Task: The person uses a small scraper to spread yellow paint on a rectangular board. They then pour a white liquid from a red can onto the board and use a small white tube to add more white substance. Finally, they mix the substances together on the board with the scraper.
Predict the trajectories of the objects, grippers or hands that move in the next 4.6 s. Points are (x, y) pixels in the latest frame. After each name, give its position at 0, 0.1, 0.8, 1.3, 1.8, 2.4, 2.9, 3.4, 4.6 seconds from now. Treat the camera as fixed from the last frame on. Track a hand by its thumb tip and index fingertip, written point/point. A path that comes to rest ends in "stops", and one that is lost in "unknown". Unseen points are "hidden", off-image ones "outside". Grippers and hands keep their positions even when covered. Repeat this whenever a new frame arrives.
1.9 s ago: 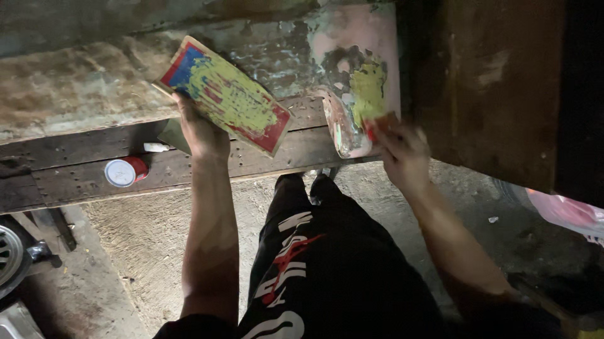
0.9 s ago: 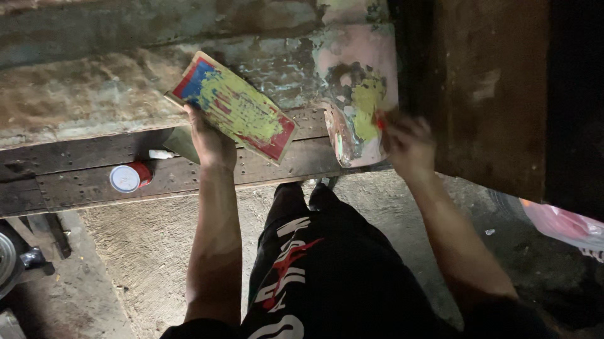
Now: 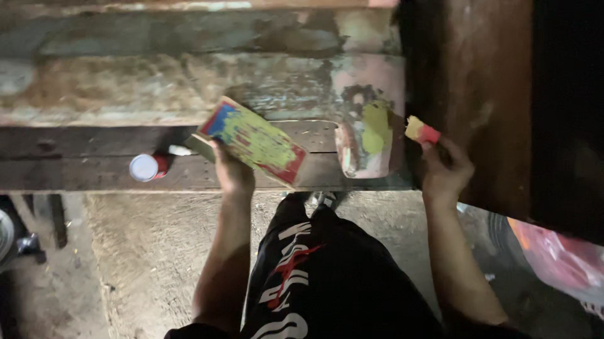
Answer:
paint-smeared rectangular cardboard board: (253, 141) (252, 149) (209, 179) (178, 186) (170, 176) (173, 184) (177, 172) (162, 165) (167, 164)
small red scraper: (422, 131) (399, 130) (278, 175) (228, 163) (210, 168) (226, 178) (204, 177) (215, 172) (247, 144)
left hand: (211, 143)/(226, 130) (212, 151)/(228, 134) (184, 187)/(187, 182) (152, 195)/(157, 188) (142, 183)/(150, 171) (144, 193)/(151, 185) (152, 182)/(155, 179) (139, 179)/(144, 174) (143, 180)/(147, 175)
right hand: (425, 145)/(434, 137) (405, 143)/(412, 130) (289, 181)/(291, 179) (239, 169)/(242, 167) (217, 175)/(216, 171) (234, 184)/(235, 181) (210, 179)/(212, 181) (220, 176)/(222, 175) (248, 152)/(251, 154)

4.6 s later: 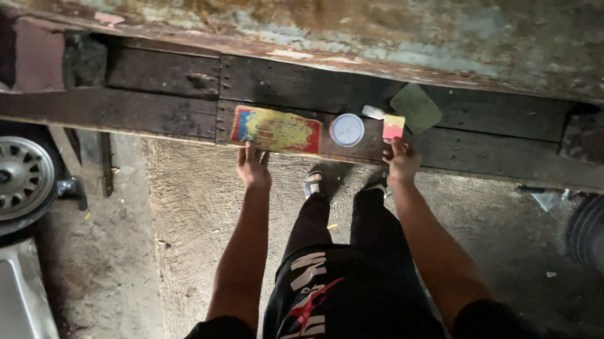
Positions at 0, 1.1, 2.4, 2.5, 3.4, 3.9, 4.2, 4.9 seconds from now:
small red scraper: (394, 127) (416, 128) (417, 130) (424, 130) (407, 156) (399, 157) (392, 158) (392, 158)
left hand: (247, 143)/(246, 138) (245, 141)/(243, 136) (253, 134)/(250, 129) (253, 134)/(250, 130) (252, 132)/(249, 128) (252, 134)/(247, 130) (258, 133)/(251, 127) (349, 158)/(340, 113)
right hand: (396, 137)/(393, 139) (413, 141)/(411, 143) (413, 138)/(415, 141) (419, 140)/(419, 142) (404, 166)/(408, 159) (401, 167)/(408, 158) (372, 153)/(387, 137) (341, 150)/(356, 116)

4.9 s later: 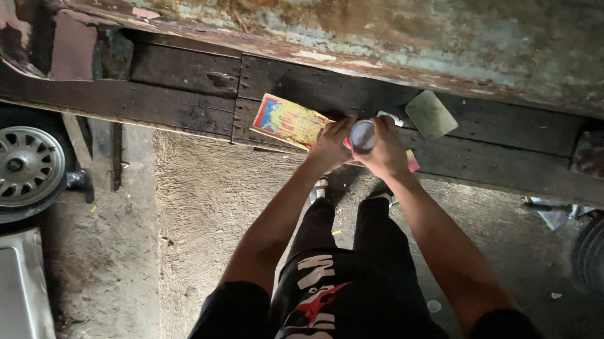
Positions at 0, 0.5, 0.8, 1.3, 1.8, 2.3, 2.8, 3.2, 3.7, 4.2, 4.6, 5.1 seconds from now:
paint-smeared rectangular cardboard board: (293, 122) (293, 122) (293, 122) (293, 122) (293, 122) (293, 122) (270, 116) (275, 119) (289, 114) (277, 122) (286, 142) (275, 147)
red can: (359, 139) (359, 149) (353, 143) (338, 141) (343, 144) (355, 151) (368, 146) (375, 149) (383, 152) (364, 142) (359, 137) (381, 138)
round white can lid: (363, 136) (374, 137) (384, 125) (367, 139) (345, 133) (345, 133) (345, 133) (345, 133) (345, 133) (345, 133) hidden hidden
left hand: (358, 159)/(352, 115) (364, 167)/(359, 128) (360, 164)/(343, 125) (347, 158)/(329, 122) (350, 168)/(333, 125) (352, 170)/(348, 132) (254, 123)/(259, 128) (263, 120)/(270, 127) (280, 118)/(284, 120) (270, 116)/(279, 117) (294, 105)/(304, 112) (323, 97)/(327, 107)
right hand: (352, 151)/(370, 118) (361, 152)/(370, 118) (389, 134)/(381, 115) (383, 130)/(380, 132) (357, 168)/(370, 130) (343, 176)/(349, 149) (351, 165)/(374, 137) (351, 164)/(376, 140) (359, 165)/(388, 143) (346, 165)/(373, 124) (347, 169)/(357, 106) (375, 179)/(362, 116)

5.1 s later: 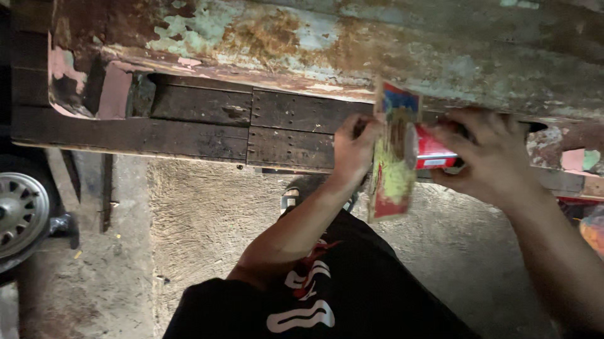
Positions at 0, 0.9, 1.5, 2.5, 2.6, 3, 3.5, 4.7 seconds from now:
paint-smeared rectangular cardboard board: (395, 151) (383, 155) (401, 156) (408, 165) (410, 164) (412, 159) (407, 157) (404, 158)
red can: (434, 147) (445, 137) (461, 150) (460, 149) (459, 143) (466, 140) (467, 139) (453, 137)
left hand: (379, 119)/(379, 128) (390, 118)/(388, 128) (394, 118)/(390, 130) (384, 123)/(380, 134) (385, 123)/(381, 134) (389, 118)/(387, 129) (389, 113)/(388, 124) (391, 114)/(395, 120)
right hand: (431, 179)/(428, 129) (456, 164)/(451, 122) (460, 180)/(466, 136) (448, 183)/(470, 125) (452, 179)/(473, 119) (464, 175)/(470, 118) (466, 172)/(472, 113) (457, 175)/(454, 116)

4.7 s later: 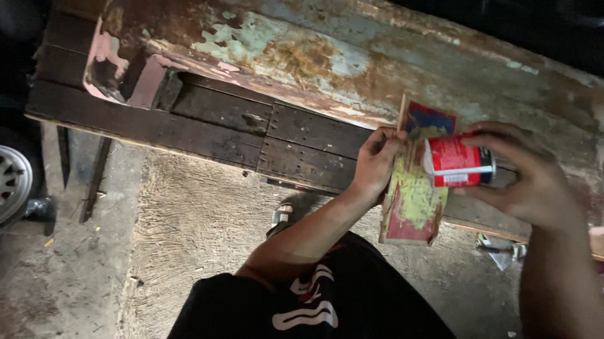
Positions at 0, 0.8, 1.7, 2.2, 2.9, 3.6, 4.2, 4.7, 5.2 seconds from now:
red can: (459, 161) (468, 161) (450, 157) (460, 160) (472, 169) (477, 162) (478, 158) (486, 158) (466, 160)
left hand: (400, 137)/(402, 142) (396, 135)/(396, 138) (391, 134)/(390, 138) (397, 134)/(396, 138) (391, 135)/(389, 139) (390, 132)/(388, 138) (390, 132)/(387, 137) (393, 133)/(390, 139) (392, 136)/(390, 142)
right hand: (457, 195)/(462, 143) (463, 196)/(478, 143) (448, 188)/(454, 136) (457, 194)/(467, 141) (457, 199)/(470, 144) (463, 194)/(480, 139) (468, 192)/(486, 139) (468, 191)/(489, 137) (454, 208)/(484, 147)

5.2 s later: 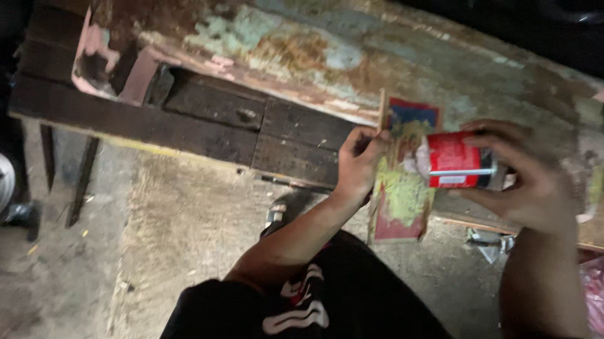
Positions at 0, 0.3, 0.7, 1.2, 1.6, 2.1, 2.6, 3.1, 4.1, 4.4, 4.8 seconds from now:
paint-smeared rectangular cardboard board: (404, 169) (403, 170) (400, 171) (401, 164) (398, 166) (398, 161) (398, 164) (395, 166) (387, 163) stops
red can: (459, 160) (477, 165) (470, 166) (486, 161) (474, 170) (477, 163) (469, 163) (482, 166) (460, 165) (466, 168) (453, 164)
left hand: (383, 136)/(381, 141) (381, 136)/(379, 143) (378, 135)/(376, 142) (380, 133)/(378, 138) (377, 132)/(375, 137) (376, 132)/(374, 138) (375, 133)/(373, 139) (372, 134)/(371, 138) (362, 134)/(362, 138) stops
right hand: (447, 208)/(476, 148) (457, 195)/(482, 143) (457, 199)/(480, 144) (463, 189)/(498, 139) (456, 198)/(484, 144) (457, 197)/(489, 144) (450, 196)/(480, 146) (451, 196)/(492, 143) (439, 193)/(466, 149) (446, 193)/(478, 143) (436, 191)/(462, 143)

